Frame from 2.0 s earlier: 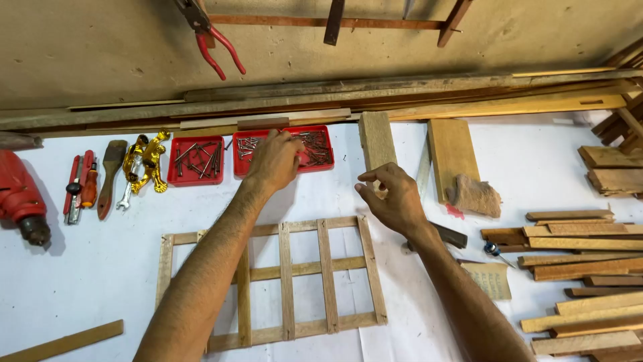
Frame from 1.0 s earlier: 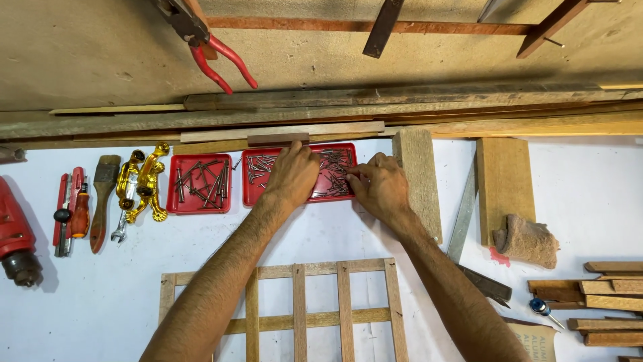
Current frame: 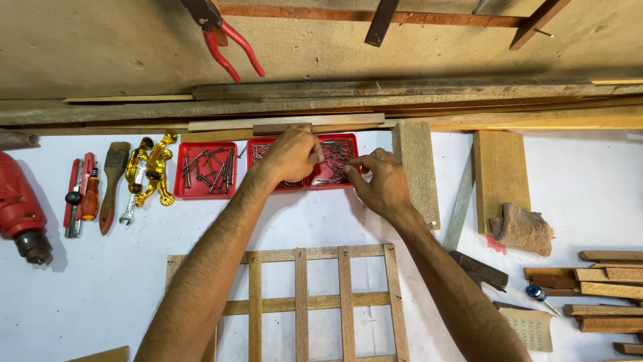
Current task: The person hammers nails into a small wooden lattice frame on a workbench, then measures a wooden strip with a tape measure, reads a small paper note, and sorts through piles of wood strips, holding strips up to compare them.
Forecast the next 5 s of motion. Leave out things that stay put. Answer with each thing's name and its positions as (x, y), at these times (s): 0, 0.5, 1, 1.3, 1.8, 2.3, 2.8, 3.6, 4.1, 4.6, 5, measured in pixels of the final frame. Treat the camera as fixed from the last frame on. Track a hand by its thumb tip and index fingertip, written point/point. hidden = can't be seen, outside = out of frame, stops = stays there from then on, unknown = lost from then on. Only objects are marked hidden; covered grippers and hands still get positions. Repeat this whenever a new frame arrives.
claw hammer with wooden handle: hidden (491, 314) (491, 314) (491, 314) (491, 314) (491, 314) (470, 304) (375, 305) (296, 279) stops
small metal nail: hidden (385, 238) outside outside outside outside (464, 309) (223, 331) (141, 322) (159, 307) (153, 306)
left hand: (317, 157)/(315, 161) (380, 242)/(371, 225) outside outside outside outside (464, 310)/(465, 308) (222, 336)/(228, 325) (142, 325)/(142, 320) (159, 311)/(157, 309) (152, 308)/(150, 307)
right hand: (348, 170)/(352, 164) (406, 239)/(397, 247) outside outside outside outside (476, 335)/(489, 315) outside/(346, 354) (239, 326)/(259, 321) (241, 320)/(253, 296) (239, 319)/(253, 301)

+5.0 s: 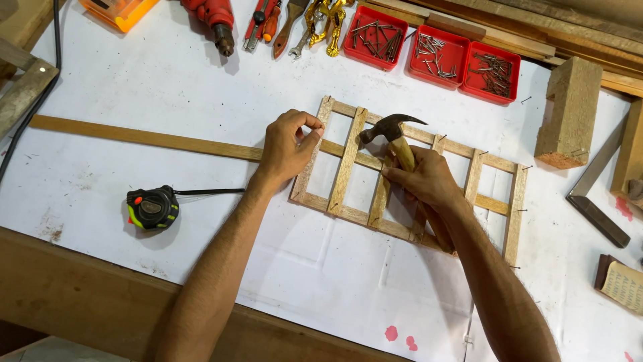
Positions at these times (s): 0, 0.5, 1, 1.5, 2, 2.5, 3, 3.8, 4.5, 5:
claw hammer with wooden handle: (412, 171) (413, 170) (413, 177) (398, 167) (394, 169) (385, 162) (388, 168) (396, 175) (396, 175) (380, 170)
small metal nail: (321, 130) (317, 133) (317, 140) (317, 145) (314, 145) (313, 144) (309, 146) (309, 144) (303, 143) (301, 141)
left hand: (321, 130)/(319, 130) (316, 135)/(316, 134) (316, 142)/(316, 140) (315, 146)/(316, 141) (316, 145)/(313, 144) (312, 144)/(310, 142) (309, 145)/(307, 144) (308, 142)/(306, 143) (304, 142)/(303, 140) (304, 146)/(301, 143)
right hand: (384, 172)/(392, 166) (384, 171)/(392, 162) (384, 176)/(392, 165) (375, 159)/(381, 165) (373, 159)/(378, 164) (363, 156)/(368, 161) (367, 157)/(370, 157) (375, 163)/(379, 169) (373, 168)/(379, 167) (359, 155)/(361, 148)

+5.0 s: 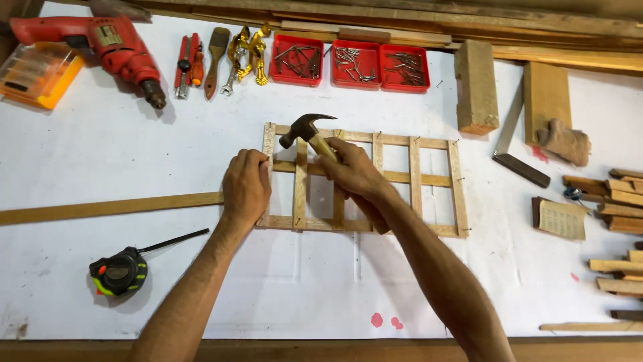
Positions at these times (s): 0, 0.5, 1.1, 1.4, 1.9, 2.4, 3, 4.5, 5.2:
claw hammer with wooden handle: (340, 167) (322, 166) (316, 168) (318, 168) (319, 165) (342, 137) (336, 156) (328, 172) (321, 178)
left hand: (268, 163)/(264, 161) (263, 159)/(261, 158) (269, 161)/(268, 161) (272, 162)/(271, 162) (274, 166)/(273, 164) (276, 165)/(273, 163) (277, 164)/(272, 164) (277, 169)/(276, 151) (280, 189)/(273, 159)
right hand: (319, 159)/(319, 153) (297, 161)/(298, 156) (288, 165)/(296, 162) (292, 164)/(298, 163) (293, 163)/(297, 162) (313, 122)/(322, 136) (307, 146)/(320, 158) (300, 160)/(315, 173) (300, 172)/(315, 177)

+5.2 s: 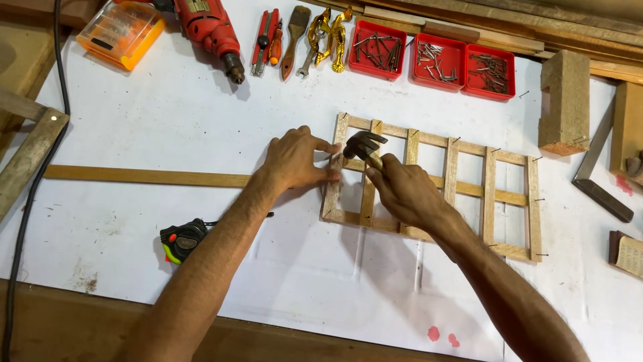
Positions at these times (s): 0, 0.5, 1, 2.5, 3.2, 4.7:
claw hammer with wooden handle: (390, 181) (381, 189) (404, 175) (631, 297) outside (634, 327)
left hand: (340, 185)/(333, 152) (340, 184)/(331, 156) (340, 185)/(336, 154) (609, 280)/outside (632, 334)/outside (360, 195)/(361, 173)
right hand: (369, 172)/(381, 179) (361, 180)/(373, 183) (383, 165)/(386, 146) outside outside (450, 208)/(451, 186)

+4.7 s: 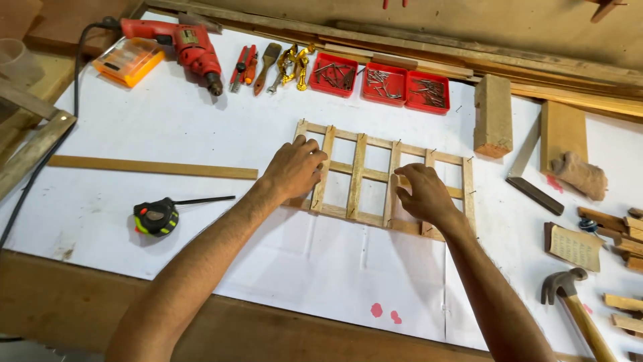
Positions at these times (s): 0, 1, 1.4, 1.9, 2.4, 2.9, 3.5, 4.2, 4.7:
wooden lattice frame: (374, 175) (366, 158) (361, 162) (315, 151) (296, 146) (272, 146) (227, 131) (212, 127) (215, 131)
long thin wooden strip: (154, 168) (154, 165) (157, 177) (159, 171) (159, 171) (159, 171) (159, 171) (159, 171) (167, 185)
left hand: (320, 176)/(321, 158) (258, 172)/(255, 166) (271, 174)/(272, 152) (239, 164)/(236, 158) (249, 158)/(249, 140) (222, 158)/(224, 140) (178, 144)/(181, 126) (173, 140)/(171, 124) (187, 161)/(190, 152)
right hand: (395, 189)/(396, 172) (395, 174)/(390, 162) (389, 177)/(383, 166) (347, 160)/(342, 154) (324, 151)/(321, 147) (298, 152)/(295, 147) (258, 140)/(255, 131) (248, 141)/(245, 128) (254, 203)/(253, 200)

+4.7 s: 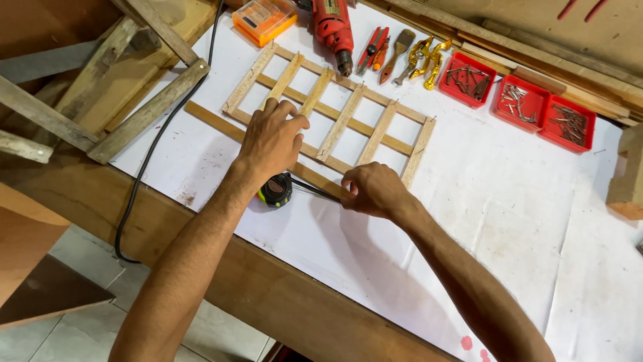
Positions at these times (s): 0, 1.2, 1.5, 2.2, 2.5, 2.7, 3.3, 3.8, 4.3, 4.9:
long thin wooden strip: (271, 155) (539, 221) (528, 226) (512, 225) stops
left hand: (298, 137)/(304, 128) (539, 229)/(541, 215) (540, 231)/(537, 217) (516, 220)/(526, 202) (434, 178)/(438, 158) (367, 158)/(368, 139) (313, 127)/(302, 105) (289, 64)/(272, 34) (298, 51)/(271, 25) (290, 47)/(275, 26)
right hand: (349, 195)/(348, 190) (625, 267)/(624, 256) (601, 263)/(603, 257) (587, 248)/(593, 237) (493, 193)/(497, 182) (421, 172)/(422, 161) (349, 149)/(350, 131) (335, 70)/(341, 45) (337, 65)/(335, 37) (341, 61)/(342, 35)

